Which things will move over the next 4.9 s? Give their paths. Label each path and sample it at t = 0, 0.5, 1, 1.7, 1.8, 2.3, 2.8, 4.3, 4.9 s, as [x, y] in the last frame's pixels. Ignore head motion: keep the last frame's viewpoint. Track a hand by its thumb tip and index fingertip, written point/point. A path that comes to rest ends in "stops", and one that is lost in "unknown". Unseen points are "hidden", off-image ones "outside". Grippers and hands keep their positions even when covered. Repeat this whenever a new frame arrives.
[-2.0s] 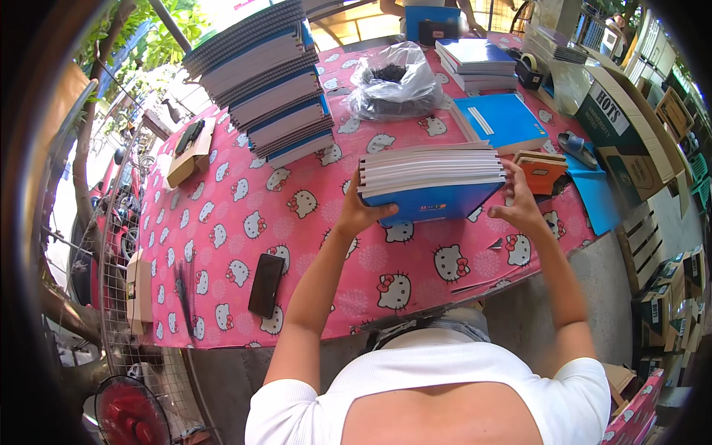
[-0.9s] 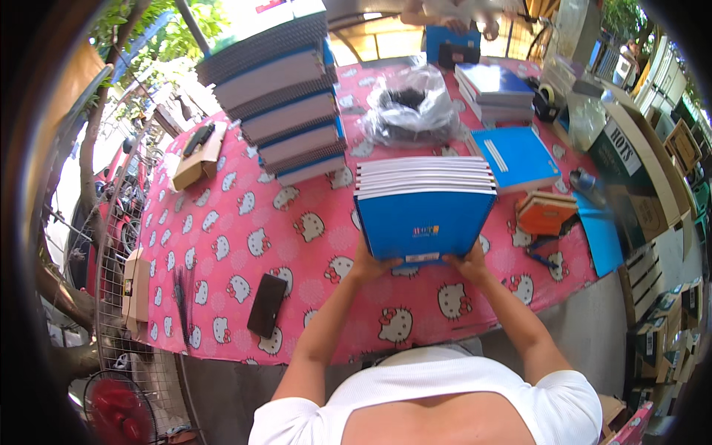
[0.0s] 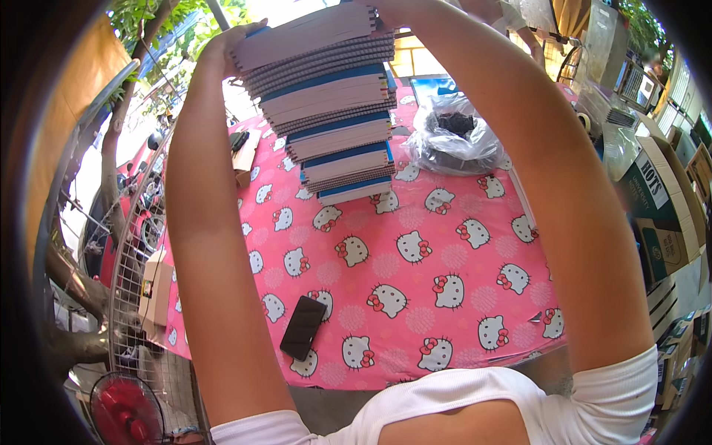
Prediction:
bundle of blue spiral notebooks: [306, 33] [324, 28] stops
orange wooden notebook holder: [584, 250] [584, 250] [556, 257] [552, 260] [552, 271] [550, 282] [539, 290] stops
blue-handled pliers: [574, 287] [574, 287] [574, 287] [634, 255] [641, 258] stops
light blue notebook: [550, 190] [550, 190] [550, 190] [550, 190] [550, 190] [536, 189] [557, 187] [552, 189] [544, 173]
left hand: [265, 19]/[265, 35] [321, 61]/[260, 42] [550, 264]/[532, 230] [554, 260]/[554, 240] [558, 268]/[559, 248] [560, 284]/[563, 264] [537, 234]/[522, 229] [528, 186]/[520, 184] [527, 179]/[518, 171]
right hand: [338, 15]/[346, 2] [566, 199]/[566, 169] [565, 258]/[572, 231] [620, 266]/[622, 265] [618, 252]/[621, 249] [568, 191]/[573, 190] [560, 196]/[562, 181] [559, 215]/[551, 207] [571, 196]/[573, 180]

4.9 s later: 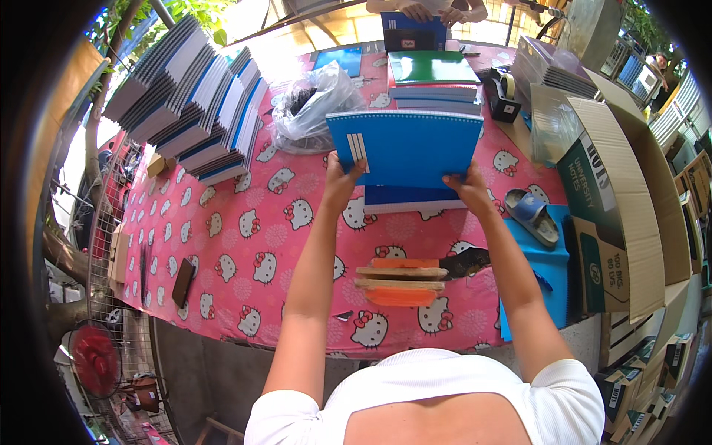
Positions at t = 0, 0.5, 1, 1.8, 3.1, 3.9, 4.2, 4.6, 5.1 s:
light blue notebook: [406, 148] [413, 252] [387, 270] [389, 272] [389, 278] [385, 273] stops
blue slide sandal: [532, 217] [532, 217] [532, 217] [532, 217] [532, 217] [532, 217] [532, 217] [534, 206] [500, 256]
black spiral binding coil: hidden hidden hidden [496, 281] [490, 291] [511, 286] [492, 283] [488, 289] [481, 287]
left hand: [362, 157]/[353, 148] [347, 262]/[337, 245] [445, 286]/[448, 248] [460, 281]/[450, 271] [459, 288]/[450, 276] [452, 280]/[451, 270] [451, 285]/[449, 270] [449, 286]/[441, 275] [449, 283]/[437, 278]
right hand: [445, 177]/[451, 157] [457, 272]/[464, 258] [513, 250]/[515, 246] [497, 284]/[497, 268] [483, 296]/[480, 283] [472, 287]/[479, 270] [468, 283]/[473, 271] [529, 233]/[543, 218] [490, 263]/[480, 226]

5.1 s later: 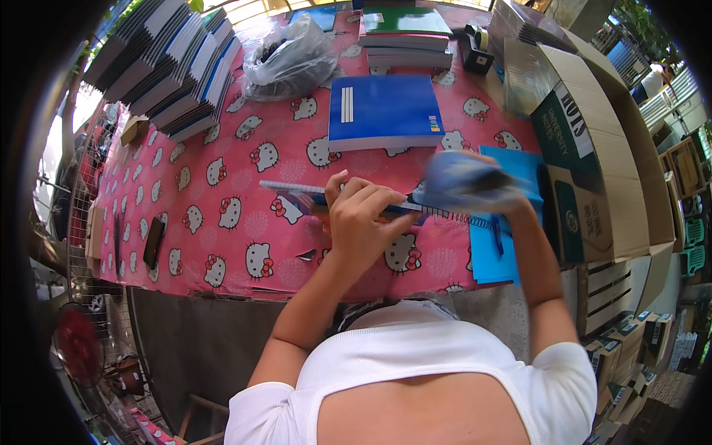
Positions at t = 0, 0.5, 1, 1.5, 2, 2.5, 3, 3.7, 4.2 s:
blue-handled pliers: [496, 231] [496, 231] [496, 231] [496, 231] [496, 231] [496, 231] [498, 215] [405, 279] [500, 207]
light blue notebook: [343, 201] [347, 202] [360, 211] [350, 206] [343, 205] [352, 200] [325, 203] [331, 209] [260, 187]
blue slide sandal: [467, 184] [418, 171] [378, 157] [346, 136] [293, 165] [487, 132] [498, 157] stops
black spiral binding coil: [447, 214] [436, 207] [411, 203] [381, 190] [362, 196] [369, 175] [385, 212] [389, 208] [304, 184]
left hand: [412, 210]/[399, 203] [385, 209]/[369, 194] [345, 199]/[318, 186] [313, 195]/[287, 177] [281, 196]/[267, 175] [288, 182]/[277, 164] [364, 252]/[366, 241] [360, 251]/[369, 244] [215, 229]/[217, 230]
right hand: [457, 196]/[445, 157] [431, 189]/[420, 157] [400, 187]/[379, 149] [363, 167]/[344, 139] [340, 178]/[316, 152] [494, 153]/[508, 141] [494, 224]/[509, 210] [418, 270]/[400, 275] [499, 213]/[514, 202]

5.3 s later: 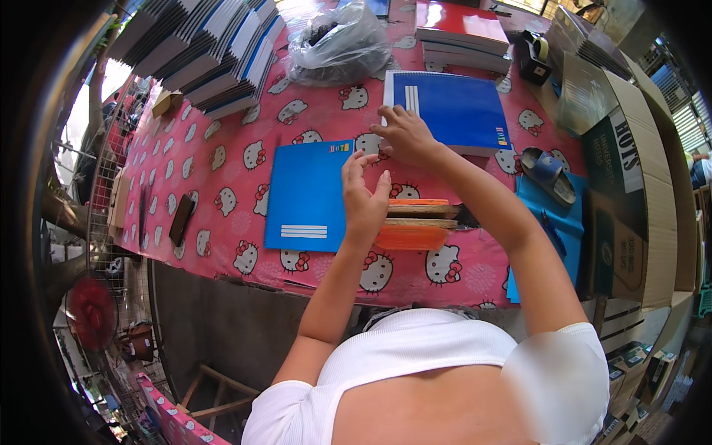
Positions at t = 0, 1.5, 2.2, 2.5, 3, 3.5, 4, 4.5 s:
dark blue notebook: [447, 110] [445, 132] [421, 169] [396, 197] [407, 209] [406, 211] [401, 230] [400, 227]
black spiral binding coil: hidden hidden hidden hidden hidden [510, 237] [520, 248] [514, 253]
left hand: [386, 172]/[374, 155] [384, 133]/[384, 116] [344, 182]/[334, 169] [389, 199]/[332, 158] [472, 220]/[473, 207] [473, 223]/[473, 211] [457, 267]/[463, 256] [473, 257]/[472, 242]
right hand: [387, 144]/[377, 127] [491, 163]/[501, 136] [469, 215]/[477, 198] [454, 232]/[458, 217] [585, 210]/[588, 205] [495, 266]/[511, 213] [499, 263]/[493, 250] [499, 269]/[495, 256]

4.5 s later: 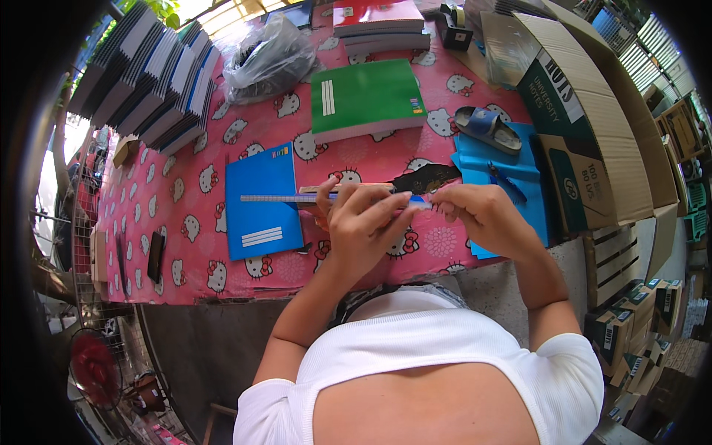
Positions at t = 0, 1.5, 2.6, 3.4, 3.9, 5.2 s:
dark blue notebook: [336, 201] [331, 199] [329, 192] [342, 192] [343, 193] [355, 195]
blue slide sandal: [487, 129] [487, 129] [416, 157] [427, 142] [391, 145] [345, 134]
black spiral binding coil: [456, 200] [448, 197] [437, 189] [432, 184] [407, 182] [385, 177]
left hand: [413, 213]/[406, 197] [396, 207]/[392, 190] [392, 195]/[362, 155] [351, 186]/[335, 167] [350, 192]/[324, 160] [321, 186]/[287, 159]
right hand: [445, 220]/[435, 207] [456, 146]/[458, 137] [436, 173]/[416, 141] [415, 170]/[394, 146] [394, 172]/[373, 142] [375, 162]/[346, 139]

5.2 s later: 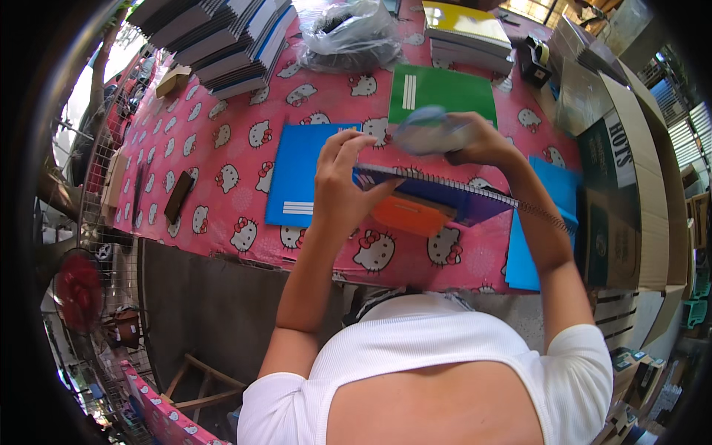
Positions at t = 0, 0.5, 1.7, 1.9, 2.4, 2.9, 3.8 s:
blue-handled pliers: [545, 234] [545, 234] [545, 234] [545, 234] [526, 230] [459, 267] [555, 209]
dark blue notebook: [432, 195] [430, 190] [431, 185] [413, 146] [394, 186] [392, 190] [255, 184]
blue slide sandal: [434, 133] [440, 120] [546, 145] [543, 160] stops
black spiral binding coil: [465, 187] [451, 179] [443, 171] [428, 118] [453, 188] [452, 195] [293, 183]
left hand: [399, 176]/[375, 139] [386, 173]/[359, 156] [357, 149]/[344, 135] [353, 152]/[309, 132] [438, 238]/[428, 235] [429, 236]/[427, 230] [272, 80]/[261, 97]
right hand: [449, 168]/[427, 138] [432, 159]/[410, 130] [539, 165]/[552, 154] [539, 195]/[561, 182] [510, 232]/[516, 212] [454, 269]/[445, 252] [543, 211]/[549, 206]

